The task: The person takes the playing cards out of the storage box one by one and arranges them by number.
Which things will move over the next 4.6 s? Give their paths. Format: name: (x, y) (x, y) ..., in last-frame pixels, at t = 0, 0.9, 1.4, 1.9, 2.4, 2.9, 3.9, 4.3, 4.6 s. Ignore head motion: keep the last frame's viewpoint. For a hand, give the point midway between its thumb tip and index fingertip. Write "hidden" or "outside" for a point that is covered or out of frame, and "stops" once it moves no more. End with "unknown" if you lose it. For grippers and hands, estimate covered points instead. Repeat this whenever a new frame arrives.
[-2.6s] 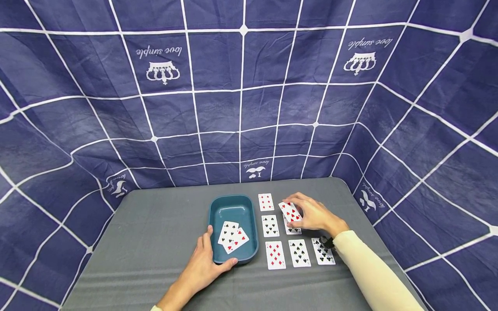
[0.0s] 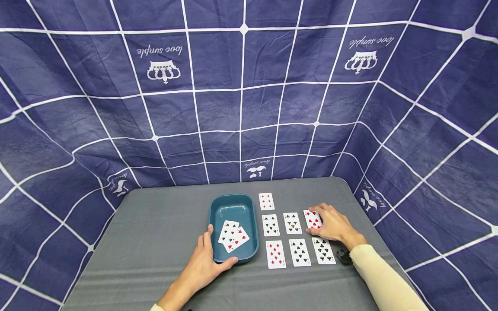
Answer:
right hand: (307, 222) (304, 220) (291, 216) (266, 214) (239, 218) (220, 223) (219, 239) stops

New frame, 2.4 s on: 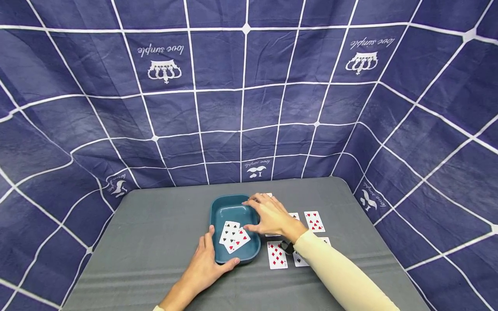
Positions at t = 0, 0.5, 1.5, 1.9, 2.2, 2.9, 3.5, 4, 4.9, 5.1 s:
six of spades playing card: (230, 233) (230, 233) (227, 235) (228, 235) (227, 235) (230, 227) (240, 213) (253, 203) (274, 196) (278, 196)
right hand: (240, 218) (222, 224) (220, 239) (220, 241) (220, 243) (223, 234) (234, 219) (249, 210) (271, 202) (275, 202)

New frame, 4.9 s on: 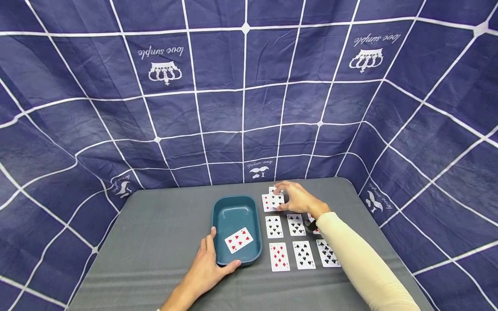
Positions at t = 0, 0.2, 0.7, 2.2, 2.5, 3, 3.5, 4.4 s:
six of spades playing card: (276, 197) (280, 197) (287, 198) (289, 201) stops
right hand: (273, 203) (277, 204) (285, 204) (287, 208) (287, 207) (283, 202) (275, 204) (243, 226)

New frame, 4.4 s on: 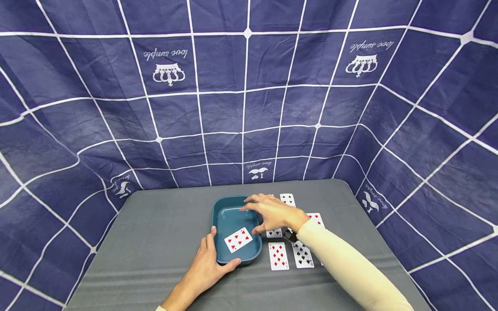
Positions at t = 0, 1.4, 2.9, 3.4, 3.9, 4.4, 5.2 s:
six of hearts playing card: (238, 240) (236, 240) (239, 235) (240, 224) (241, 218) (246, 213) (259, 207)
right hand: (243, 225) (230, 248) (231, 231) (231, 220) (235, 218) (242, 216) (255, 208)

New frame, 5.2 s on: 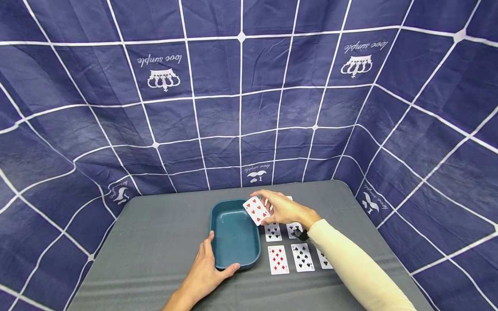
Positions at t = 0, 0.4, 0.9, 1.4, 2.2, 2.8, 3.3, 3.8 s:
six of hearts playing card: (257, 210) (266, 207) (279, 204) (289, 201) (302, 200) (305, 200) stops
right hand: (253, 212) (263, 209) (276, 205) (288, 202) (300, 201) (305, 201) stops

